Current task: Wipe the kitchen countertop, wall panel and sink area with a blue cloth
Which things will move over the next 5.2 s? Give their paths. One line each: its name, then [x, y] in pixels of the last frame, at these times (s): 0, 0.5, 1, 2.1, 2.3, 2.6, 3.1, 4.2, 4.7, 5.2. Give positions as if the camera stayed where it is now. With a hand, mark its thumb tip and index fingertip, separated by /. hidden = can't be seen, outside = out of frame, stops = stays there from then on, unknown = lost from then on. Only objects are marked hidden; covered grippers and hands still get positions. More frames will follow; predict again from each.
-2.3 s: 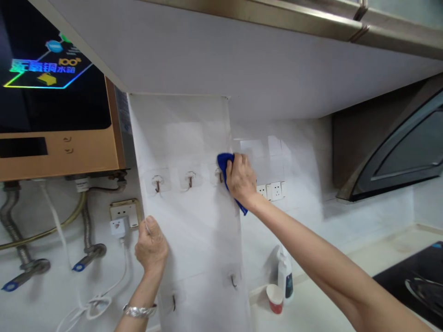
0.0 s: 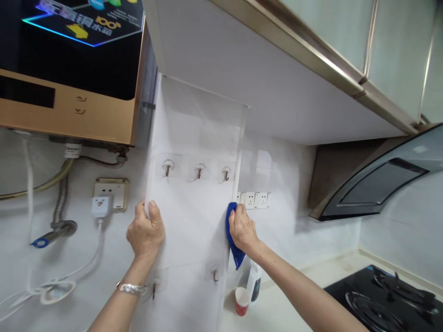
blue cloth: [233, 236] [241, 180] [233, 223] [237, 220] [239, 208] [232, 231] [226, 293] [230, 278] outside [224, 328]
right hand: [233, 212]/[232, 212] [241, 152]/[239, 158] [235, 200]/[235, 199] [237, 193]/[235, 198] [240, 179]/[236, 186] [234, 211]/[233, 210] [229, 275]/[227, 257] [233, 266]/[230, 250] outside/[225, 329] [226, 311]/[224, 292]

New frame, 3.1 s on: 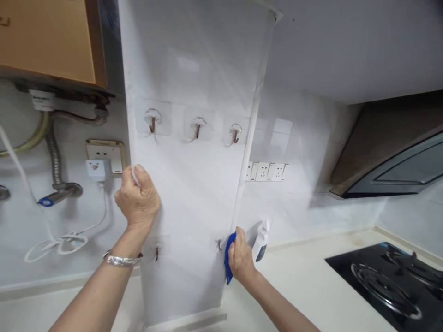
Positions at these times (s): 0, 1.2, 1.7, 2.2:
blue cloth: [229, 257] [234, 245] [224, 302] [227, 282]
right hand: [232, 242]/[232, 226] [237, 235]/[235, 219] [223, 297]/[228, 279] [229, 269]/[228, 253]

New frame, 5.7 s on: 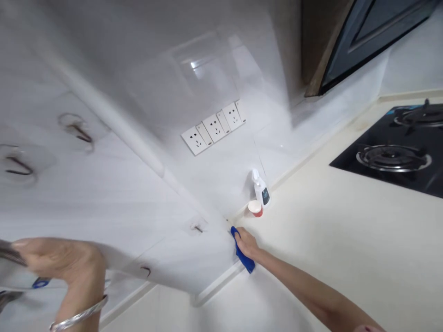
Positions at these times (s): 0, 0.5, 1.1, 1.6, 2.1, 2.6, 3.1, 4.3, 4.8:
blue cloth: [243, 253] [154, 159] [224, 234] [202, 204] [116, 115] [149, 138] [181, 161] [169, 146] [183, 104]
left hand: [18, 253]/[45, 234] [20, 245]/[35, 240] [13, 251]/outside [10, 251]/outside [14, 250]/outside [13, 251]/outside unknown
right hand: [236, 231]/[233, 232] [143, 137]/[137, 129] [222, 225]/[217, 218] [195, 186]/[188, 184] [110, 104]/[79, 77] [138, 118]/[127, 108] [174, 137]/[167, 136] [167, 136]/[155, 124] [173, 107]/[159, 93]

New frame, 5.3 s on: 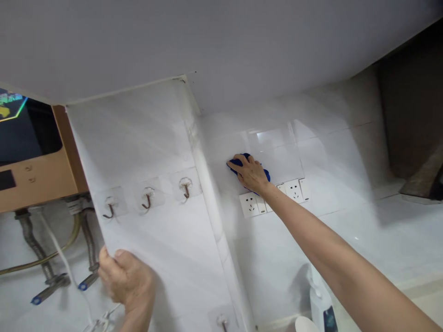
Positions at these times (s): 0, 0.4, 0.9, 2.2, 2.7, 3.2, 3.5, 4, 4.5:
blue cloth: [246, 168] [246, 179] [246, 191] [277, 238] [272, 226] [277, 230] [267, 268] [249, 217] [259, 240]
left hand: [119, 252]/[102, 248] [118, 251]/[102, 247] [121, 255]/[101, 248] [120, 260]/[101, 248] [119, 260]/[100, 248] [119, 262]/[102, 248] [119, 259]/[101, 248] stops
right hand: [240, 173]/[228, 164] [242, 168]/[240, 158] [232, 189]/[223, 181] [275, 230]/[267, 215] [268, 218]/[263, 199] [271, 236]/[261, 217] [262, 256]/[256, 242] [249, 204]/[245, 205] [257, 226]/[253, 227]

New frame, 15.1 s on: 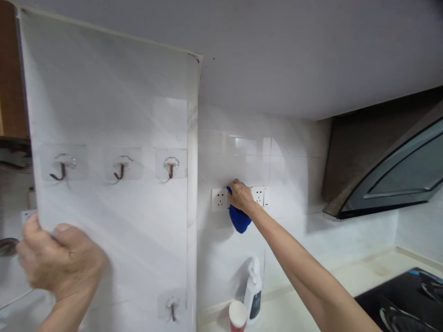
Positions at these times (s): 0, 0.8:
blue cloth: [239, 215] [223, 206]
right hand: [231, 192]/[228, 192] [209, 201]/[206, 199]

